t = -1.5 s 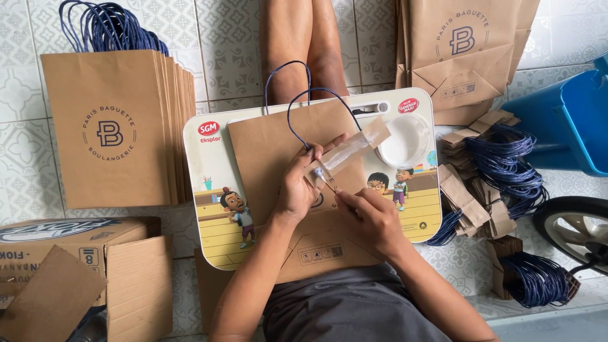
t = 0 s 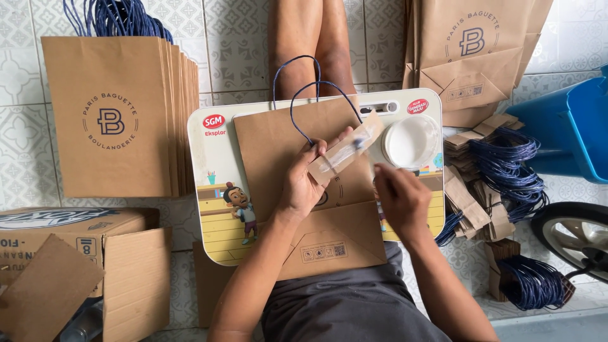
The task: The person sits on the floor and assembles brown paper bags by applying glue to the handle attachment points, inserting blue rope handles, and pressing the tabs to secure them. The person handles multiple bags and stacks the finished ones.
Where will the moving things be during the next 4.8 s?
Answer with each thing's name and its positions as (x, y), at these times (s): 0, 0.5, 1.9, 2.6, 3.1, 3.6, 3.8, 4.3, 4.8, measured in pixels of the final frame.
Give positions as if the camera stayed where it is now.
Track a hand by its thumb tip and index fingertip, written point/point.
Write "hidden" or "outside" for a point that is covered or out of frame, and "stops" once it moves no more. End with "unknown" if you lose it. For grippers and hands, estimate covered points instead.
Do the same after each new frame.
small glue brush: (369, 160) (386, 153) (351, 172) (373, 158) (379, 156) (391, 145) (371, 162) (325, 190) (328, 188)
left hand: (317, 144)/(318, 149) (312, 147)/(314, 153) (311, 148)/(311, 156) (308, 143)/(309, 152) (307, 145)/(305, 152) (307, 146)/(307, 155) (304, 148)/(305, 157) (307, 141)/(307, 154) (306, 138)/(307, 149)
right hand: (379, 170)/(375, 169) (395, 164)/(395, 162) (364, 183)/(361, 180) (383, 171)/(379, 172) (387, 168)/(386, 165) (401, 154)/(399, 151) (380, 174)/(378, 171) (337, 202)/(335, 200) (341, 197)/(340, 196)

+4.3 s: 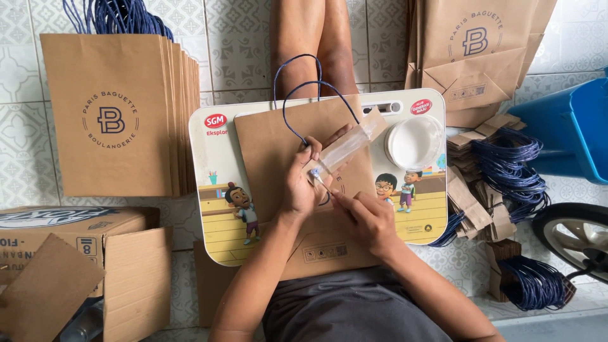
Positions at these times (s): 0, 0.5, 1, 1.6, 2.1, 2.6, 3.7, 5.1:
blue rope handle with paper strip: (344, 147) (346, 149) (350, 150) (351, 149) (353, 147) (377, 183) (386, 211) (435, 184)
small glue brush: (329, 189) (332, 187) (354, 175) (398, 161) (443, 142) (425, 155) stops
left hand: (312, 140)/(310, 153) (310, 137)/(310, 148) (311, 150)/(310, 160) (314, 148)/(310, 158) (314, 148)/(315, 157) (329, 178)/(336, 188) (251, 217)/(236, 186) (302, 152)/(270, 100)
right hand: (340, 201)/(338, 200) (344, 196)/(343, 196) (366, 185)/(364, 185) (408, 169)/(408, 169) (456, 150)/(457, 148) (390, 217)/(408, 200) (387, 230)/(383, 181) (428, 199)/(441, 165)

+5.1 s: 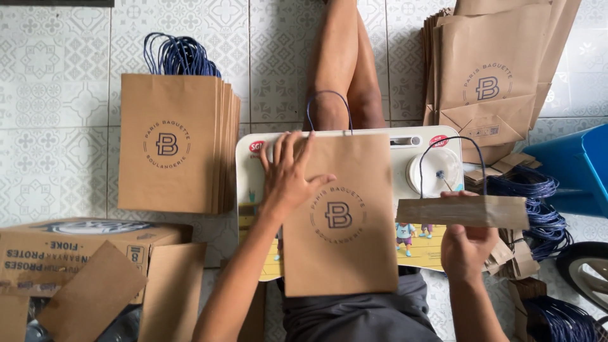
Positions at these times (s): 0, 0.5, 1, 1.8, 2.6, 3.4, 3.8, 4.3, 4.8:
brown paper bag with blue logo: (338, 214) (336, 219) (349, 195) (345, 181) (340, 181) (336, 168) stops
blue rope handle with paper strip: (461, 211) (446, 181) (423, 68) (350, 124) (340, 137) (336, 122) stops
left hand: (337, 178)/(312, 132) (324, 157)/(319, 151) (320, 160)/(327, 152) (326, 169)/(323, 166) (316, 148)/(321, 144) (308, 135)/(312, 133) stops
right hand: (455, 224)/(465, 194) (430, 191)/(450, 168) (411, 94)/(417, 63) (343, 138)/(349, 114) (346, 135)/(344, 132) (360, 109)/(344, 102) (373, 128)/(364, 127) (368, 137)/(365, 133) (372, 128)/(366, 131)

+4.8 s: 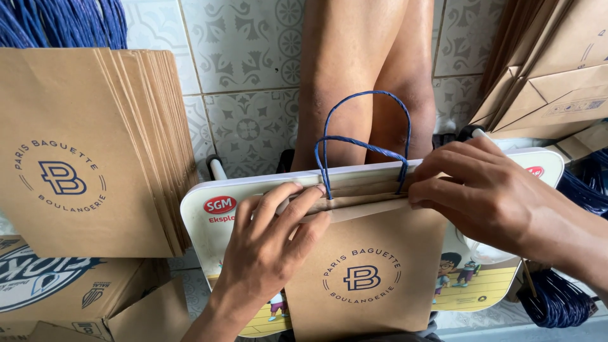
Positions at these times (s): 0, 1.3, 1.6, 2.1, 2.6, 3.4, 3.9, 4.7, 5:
brown paper bag with blue logo: (362, 271) (362, 271) (360, 270) (360, 268) (363, 259) (366, 250) (367, 255) (364, 251) (363, 250)
blue rope handle with paper strip: (365, 185) (362, 183) (363, 182) (365, 181) (369, 176) (368, 172) (365, 176) (363, 172) (363, 170)
left hand: (311, 211)/(322, 216) (305, 206)/(322, 214) (328, 222)/(318, 205) (330, 147)/(324, 151) (327, 148)/(332, 144) (327, 145)/(329, 138) (339, 210)/(310, 175) (323, 206)/(323, 209) (321, 203)/(324, 206)
right hand: (426, 191)/(413, 197) (430, 196)/(408, 191) (420, 201)/(412, 196) (440, 194)/(412, 197) (444, 196)/(417, 193) (444, 198)/(421, 192) (442, 199)/(414, 192) (412, 158)/(395, 145) (421, 150)/(401, 144)

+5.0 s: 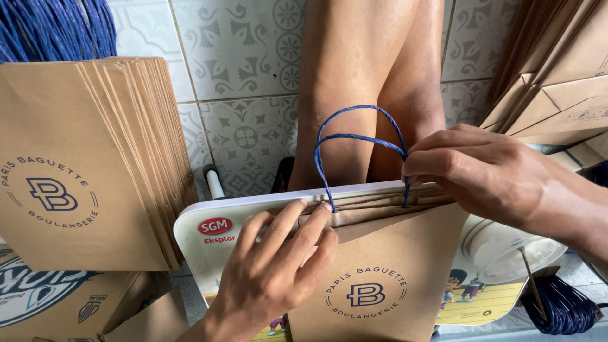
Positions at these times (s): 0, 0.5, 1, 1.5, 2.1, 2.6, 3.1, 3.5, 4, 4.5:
brown paper bag with blue logo: (367, 284) (368, 283) (369, 285) (368, 287) (370, 292) (371, 293) (374, 293) (374, 292) (372, 293) (377, 318)
blue rope handle with paper strip: (367, 197) (367, 197) (369, 198) (369, 200) (370, 203) (372, 202) (372, 201) (371, 201) (369, 202) (372, 226)
left hand: (323, 232)/(326, 234) (321, 228)/(324, 233) (315, 220)/(320, 233) (314, 219)/(320, 235) (314, 222)/(320, 241) (315, 223)/(321, 240) (317, 223)/(324, 235) (321, 225)/(320, 237) (332, 232)/(316, 205) (335, 255)/(318, 234)
right hand: (429, 175)/(408, 169) (435, 171)/(410, 175) (425, 215)/(430, 177) (419, 226)/(414, 191) (434, 224)/(421, 214) (420, 221)/(417, 208) (418, 222)/(419, 206) (436, 222)/(419, 212) (417, 221)/(420, 202) (415, 234)/(423, 206)

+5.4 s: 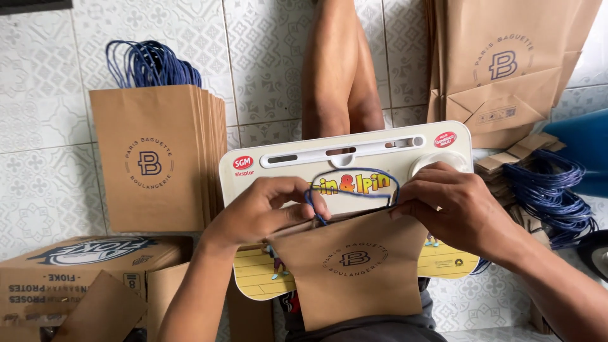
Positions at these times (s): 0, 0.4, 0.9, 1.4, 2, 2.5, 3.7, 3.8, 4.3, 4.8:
brown paper bag with blue logo: (353, 266) (361, 279) (363, 283) (363, 295) (362, 301) (360, 295) (358, 282) (356, 277) (344, 235) (345, 239)
blue rope handle with paper strip: (355, 207) (356, 214) (365, 211) (369, 223) (367, 232) (365, 226) (359, 212) (351, 202) (322, 143) (326, 151)
left hand: (317, 210)/(323, 212) (332, 212)/(301, 211) (325, 232)/(316, 222) (309, 236)/(318, 237) (317, 237)/(328, 244) (317, 230)/(326, 239) (321, 245)/(317, 188) (318, 226)/(316, 205) (302, 169)/(288, 145) (317, 179)/(318, 156)
right hand: (397, 205)/(395, 209) (405, 222)/(407, 218) (404, 218)/(388, 197) (410, 228)/(394, 209) (411, 236)/(391, 218) (407, 232)/(396, 205) (399, 216)/(385, 203) (389, 207)/(378, 197) (350, 164)/(335, 143) (335, 180)/(335, 151)

